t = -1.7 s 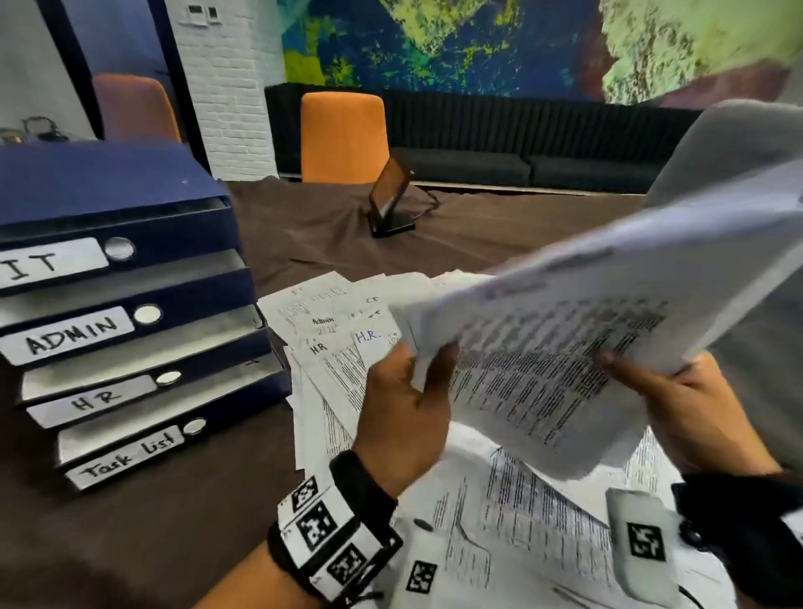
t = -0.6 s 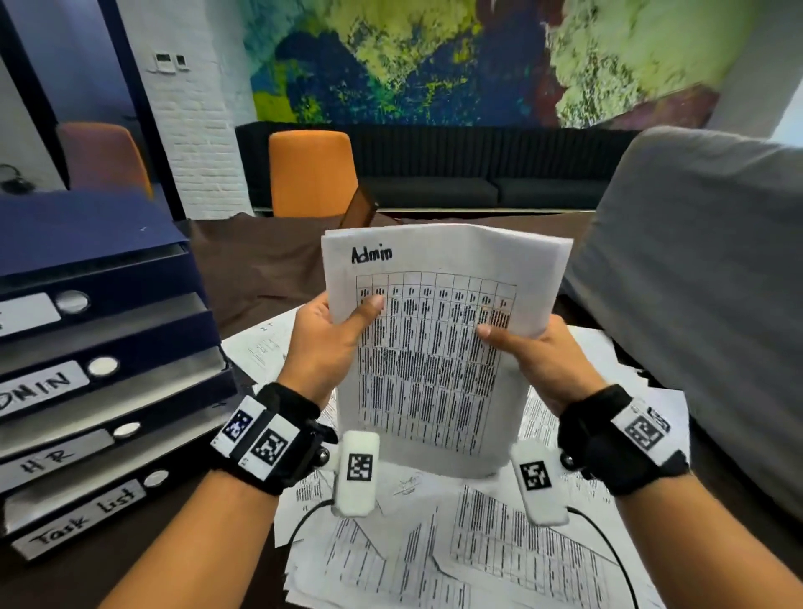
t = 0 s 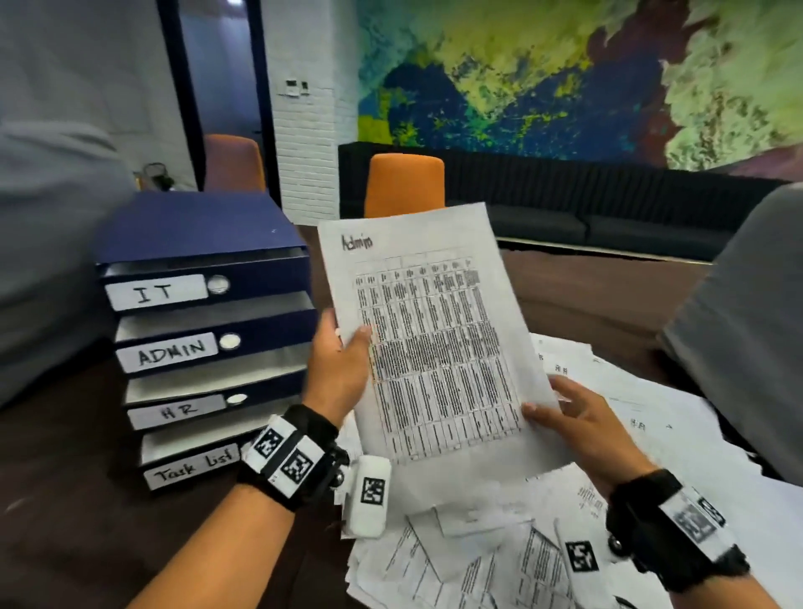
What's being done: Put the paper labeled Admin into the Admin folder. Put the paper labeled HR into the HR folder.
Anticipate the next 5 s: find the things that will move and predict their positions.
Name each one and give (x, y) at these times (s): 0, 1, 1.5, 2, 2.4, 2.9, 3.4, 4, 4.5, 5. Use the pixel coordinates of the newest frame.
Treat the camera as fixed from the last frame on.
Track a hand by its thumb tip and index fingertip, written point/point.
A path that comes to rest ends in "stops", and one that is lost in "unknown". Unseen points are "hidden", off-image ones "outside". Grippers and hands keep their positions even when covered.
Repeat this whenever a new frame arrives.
stack of papers labeled Admin: (427, 352) (269, 344) (234, 309) stops
stack of papers labeled HR: hidden (559, 483) (559, 483) (559, 483) (559, 483) (559, 483) (756, 516) (527, 411) (445, 419) (449, 392)
printed sheet labeled HR: hidden hidden hidden hidden (484, 429) (484, 429) (484, 429) (503, 429) (516, 430) (521, 378)
left hand: (364, 325)/(355, 297) (107, 315)/(159, 321) (105, 316)/(114, 321) (294, 371)/(300, 373) (430, 430)/(427, 422) (507, 491)/(499, 470) (503, 486)/(497, 470) (473, 408)/(457, 408) (408, 416)/(400, 413) (404, 396)/(398, 394)
right hand: (523, 405)/(519, 379) (343, 308)/(327, 308) (298, 332)/(303, 317) (321, 372)/(324, 367) (467, 411)/(473, 417) (626, 493)/(706, 507) (737, 521)/(742, 529) (573, 376)/(576, 391) (528, 459)/(553, 450) (530, 418)/(523, 412)

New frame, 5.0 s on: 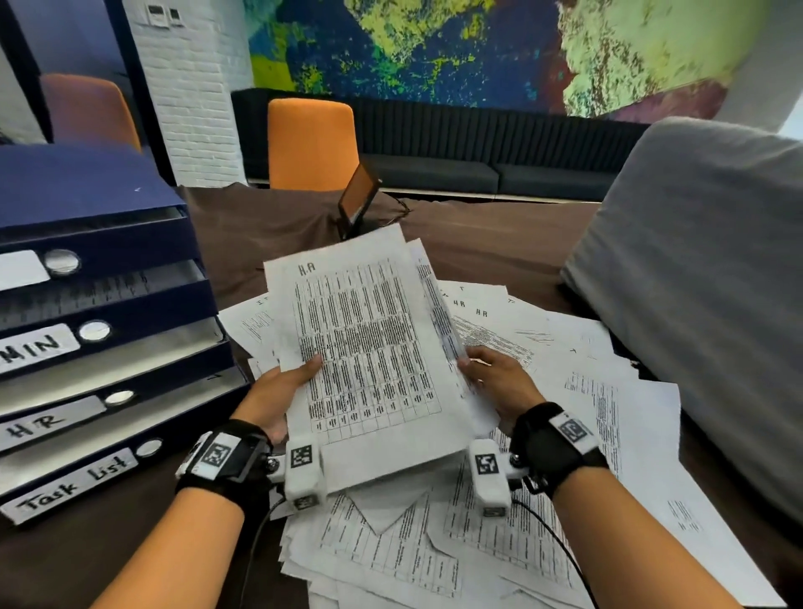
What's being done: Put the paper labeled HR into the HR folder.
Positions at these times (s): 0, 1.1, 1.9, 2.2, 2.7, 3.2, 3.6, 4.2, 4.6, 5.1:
stack of papers labeled HR: (364, 352) (341, 339) (382, 350) (397, 369) (389, 388) (404, 386) (402, 370) (409, 360) (249, 261) (173, 252)
printed sheet labeled HR: hidden (488, 307) (475, 323) hidden hidden hidden hidden hidden hidden hidden
printed sheet labeled HR: (508, 530) (508, 530) (508, 530) (508, 530) (520, 477) (516, 398) hidden hidden hidden hidden
left hand: (326, 362)/(322, 360) (299, 341)/(293, 327) (338, 360)/(338, 360) (354, 377)/(320, 372) (345, 394)/(344, 385) (359, 372)/(350, 375) (355, 350)/(324, 323) (362, 351)/(356, 332) (213, 271)/(214, 270) (179, 294)/(177, 282)
right hand: (455, 364)/(448, 359) (512, 402)/(513, 406) (507, 423)/(494, 400) (480, 395)/(469, 403) (551, 428)/(605, 415) (517, 384)/(520, 386) (445, 364)/(444, 361) (436, 357)/(433, 338) (419, 417)/(420, 405) (442, 380)/(438, 383)

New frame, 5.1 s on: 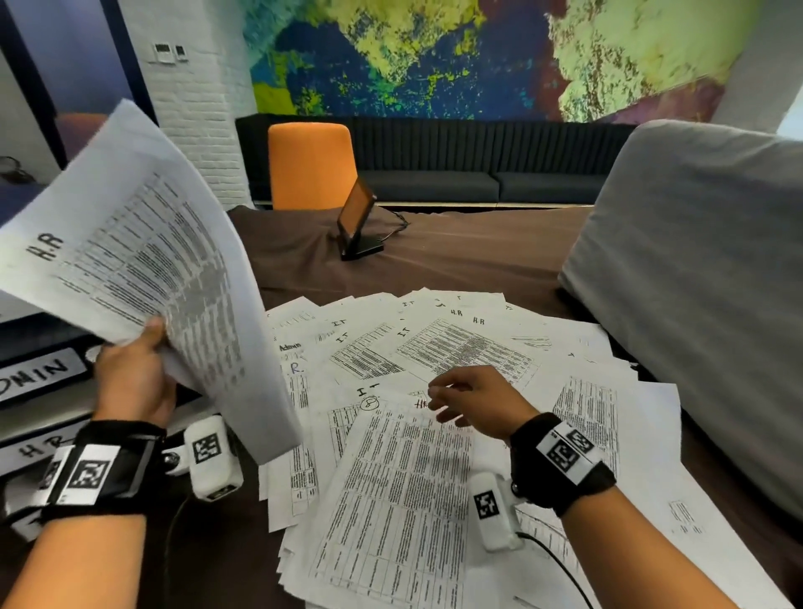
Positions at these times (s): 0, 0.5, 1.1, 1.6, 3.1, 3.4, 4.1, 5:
stack of papers labeled HR: (169, 276) (221, 294) (312, 355) (337, 386) (381, 289) (410, 307) (410, 323) (310, 347)
printed sheet labeled HR: (395, 502) (395, 502) (400, 536) (451, 468) hidden hidden hidden hidden
left hand: (174, 315)/(171, 304) (201, 310)/(198, 295) (270, 340)/(276, 326) (289, 358)/(299, 342) (324, 300)/(307, 271) (349, 315)/(343, 299) (345, 314)/(342, 294) (206, 330)/(231, 323)
right hand: (431, 388)/(427, 391) (442, 402)/(456, 387) (434, 425)/(460, 403) (441, 367)/(440, 368) (433, 319)/(433, 307) (444, 337)/(440, 327) (444, 368)/(442, 355) (402, 339)/(393, 334)

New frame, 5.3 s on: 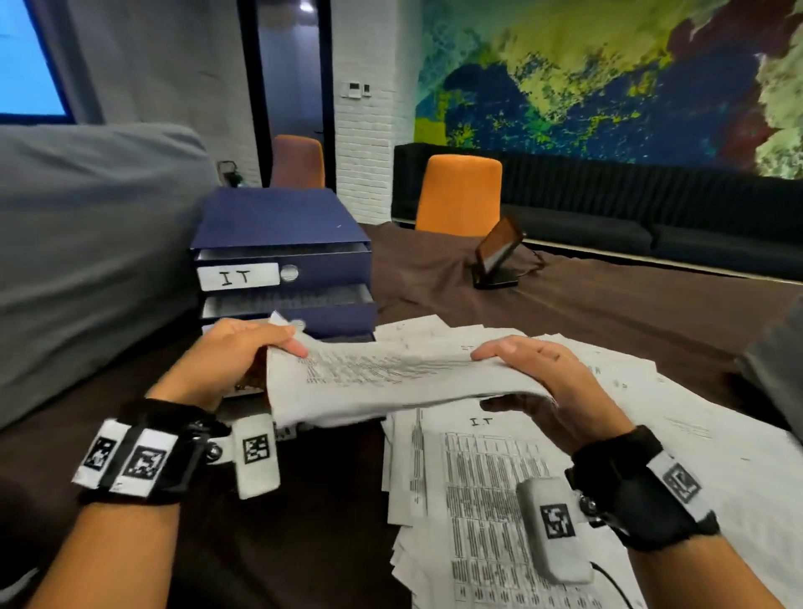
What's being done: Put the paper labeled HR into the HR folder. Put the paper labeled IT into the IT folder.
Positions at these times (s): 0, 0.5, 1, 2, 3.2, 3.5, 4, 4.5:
stack of papers labeled HR: (395, 374) (316, 365) (285, 356) (297, 355) (344, 354) stops
printed sheet labeled IT: (489, 502) (489, 502) (489, 502) (489, 502) (489, 502) (519, 516) (533, 427) (494, 435)
left hand: (298, 339)/(308, 356) (246, 345)/(257, 364) (234, 341)/(237, 354) (304, 372)/(303, 353) (478, 453)/(470, 443) (477, 478)/(467, 461) (475, 437)/(470, 439) (444, 429)/(421, 368)
right hand: (500, 354)/(473, 361) (408, 328)/(391, 334) (381, 369)/(384, 350) (316, 389)/(325, 356) (543, 462)/(584, 453) (539, 480)/(563, 475) (580, 380)/(578, 402) (622, 483)/(622, 466)

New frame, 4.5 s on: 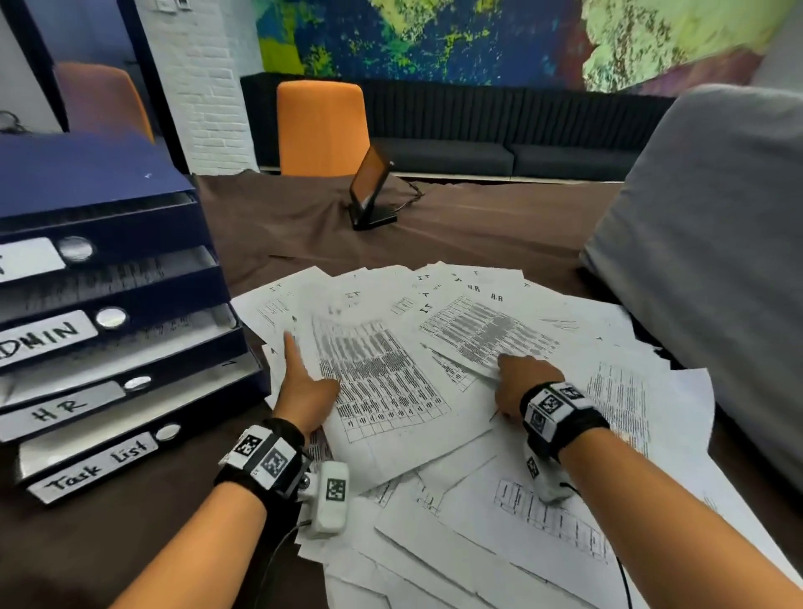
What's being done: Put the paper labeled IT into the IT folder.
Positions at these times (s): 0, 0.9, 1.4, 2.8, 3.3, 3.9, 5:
printed sheet labeled IT: (380, 379) (447, 392) (426, 385) (449, 406) (480, 425) (478, 398) hidden
printed sheet labeled IT: (621, 404) (621, 404) (621, 404) (586, 407) (590, 412) (646, 346) (426, 366)
left hand: (335, 385)/(298, 328) (395, 377)/(388, 385) (372, 397)/(373, 372) (381, 393)/(394, 361) (400, 402)/(415, 372) (405, 372)/(413, 354) (367, 351)/(351, 303)
right hand: (505, 386)/(504, 370) (474, 383)/(487, 371) (483, 378)/(492, 370) (602, 429)/(679, 407) (609, 436)/(691, 412) (710, 365)/(701, 361) (532, 367)/(534, 366)

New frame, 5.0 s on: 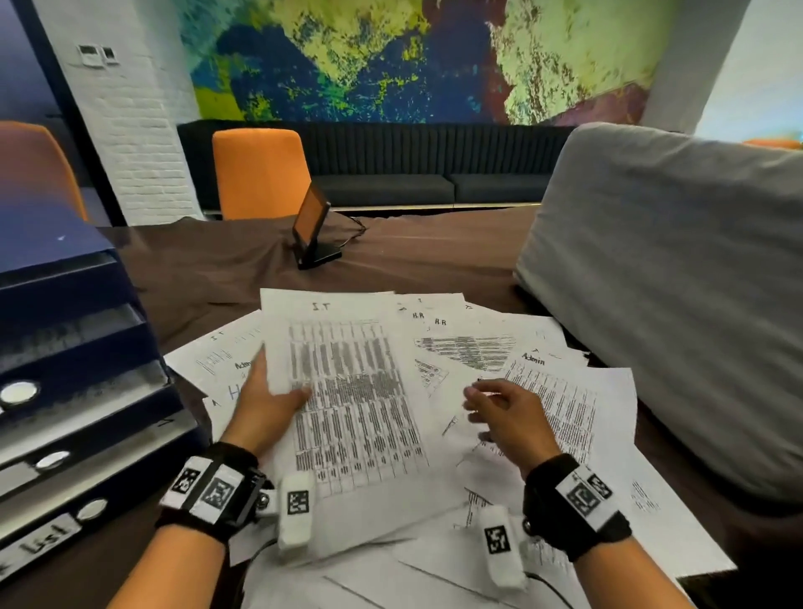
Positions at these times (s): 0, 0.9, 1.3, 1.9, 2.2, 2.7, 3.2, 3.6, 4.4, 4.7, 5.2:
printed sheet labeled IT: (355, 402) (201, 392) (258, 415) (313, 445) (335, 476) hidden hidden hidden hidden hidden (321, 428)
printed sheet labeled IT: hidden (374, 377) (407, 334) (457, 359) (401, 373) (360, 408) (357, 409) (359, 409) (361, 415) (369, 421) (430, 378)
left hand: (309, 392)/(289, 345) (153, 389)/(146, 348) (214, 405)/(215, 370) (273, 423)/(281, 397) (298, 381)/(317, 411) (310, 398)/(318, 399) (314, 400)/(322, 404) (314, 402)/(322, 405) (320, 406)/(326, 409) (332, 412)/(324, 412) (290, 381)/(300, 386)
right hand: (468, 387)/(471, 386) (449, 377)/(464, 377) (479, 363)/(480, 361) (510, 372)/(523, 383) (473, 392)/(468, 396) (440, 403)/(440, 372) (418, 410)/(428, 360) (423, 410)/(431, 361) (429, 410)/(411, 380) (416, 409)/(430, 370) (489, 386)/(481, 381)

